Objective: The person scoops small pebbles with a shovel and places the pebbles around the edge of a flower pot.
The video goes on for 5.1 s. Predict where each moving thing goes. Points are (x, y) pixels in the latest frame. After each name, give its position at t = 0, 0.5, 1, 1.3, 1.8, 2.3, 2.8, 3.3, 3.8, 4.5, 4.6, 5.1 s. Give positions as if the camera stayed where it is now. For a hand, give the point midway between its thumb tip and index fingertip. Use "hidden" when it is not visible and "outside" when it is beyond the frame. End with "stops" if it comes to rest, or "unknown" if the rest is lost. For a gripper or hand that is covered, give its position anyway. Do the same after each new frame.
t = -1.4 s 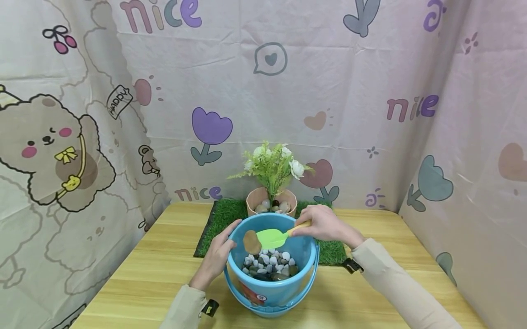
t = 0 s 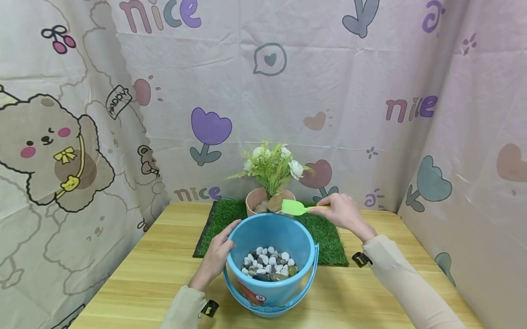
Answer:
green shovel with wooden handle: (296, 208) (304, 207) (307, 208) (307, 204) (301, 205) (291, 209) (280, 231) (281, 245) (289, 255) (291, 260) (290, 258) (279, 264)
right hand: (308, 215) (314, 213) (321, 213) (324, 210) (318, 213) (306, 214) (297, 229) (293, 239) (297, 242) (301, 244) (301, 245) (292, 254)

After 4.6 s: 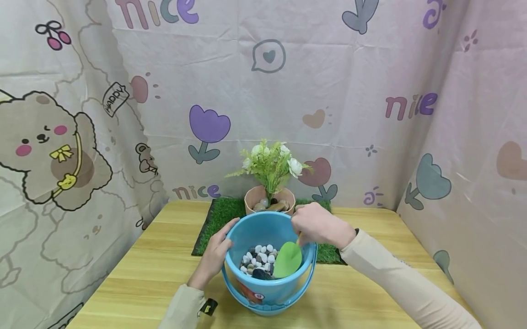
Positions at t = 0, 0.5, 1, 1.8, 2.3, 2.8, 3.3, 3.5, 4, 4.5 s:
green shovel with wooden handle: (289, 257) (277, 263) (286, 255) (283, 262) (273, 268) (268, 264) (265, 261) (265, 260) (264, 251) (263, 247)
large black stone: (260, 274) (258, 272) (264, 273) (258, 275) (253, 271) (249, 268) (246, 265) (246, 264) (244, 257) (243, 254)
right hand: (300, 244) (291, 253) (296, 241) (289, 251) (281, 260) (277, 257) (272, 254) (272, 254) (273, 246) (273, 242)

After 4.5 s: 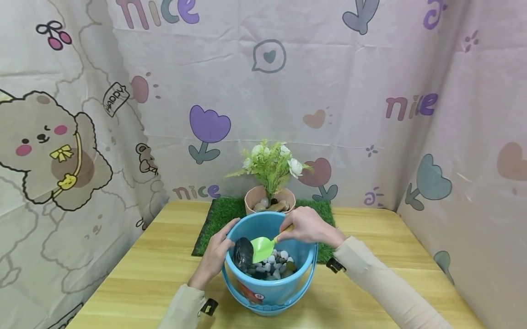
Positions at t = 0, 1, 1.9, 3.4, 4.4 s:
green shovel with wooden handle: (263, 248) (264, 252) (271, 238) (278, 223) (276, 203)
large black stone: (243, 254) (243, 256) (248, 238) (255, 222) (256, 200)
right hand: (274, 242) (274, 246) (282, 234) (289, 222) (285, 202)

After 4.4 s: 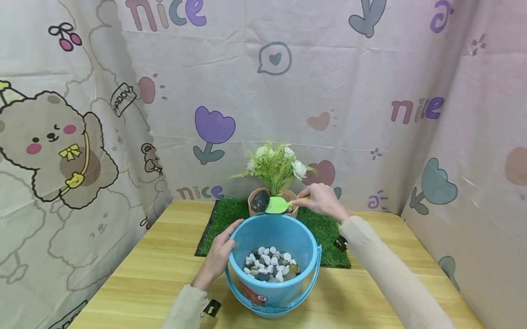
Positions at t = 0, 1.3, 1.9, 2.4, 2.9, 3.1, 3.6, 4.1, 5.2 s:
green shovel with wooden handle: (280, 205) (280, 208) (283, 199) (282, 201) (281, 203) (282, 202) (291, 197) (304, 204) (329, 244)
right hand: (289, 204) (288, 207) (300, 201) (297, 204) (294, 208) (295, 209) (303, 210) (314, 222) (332, 266)

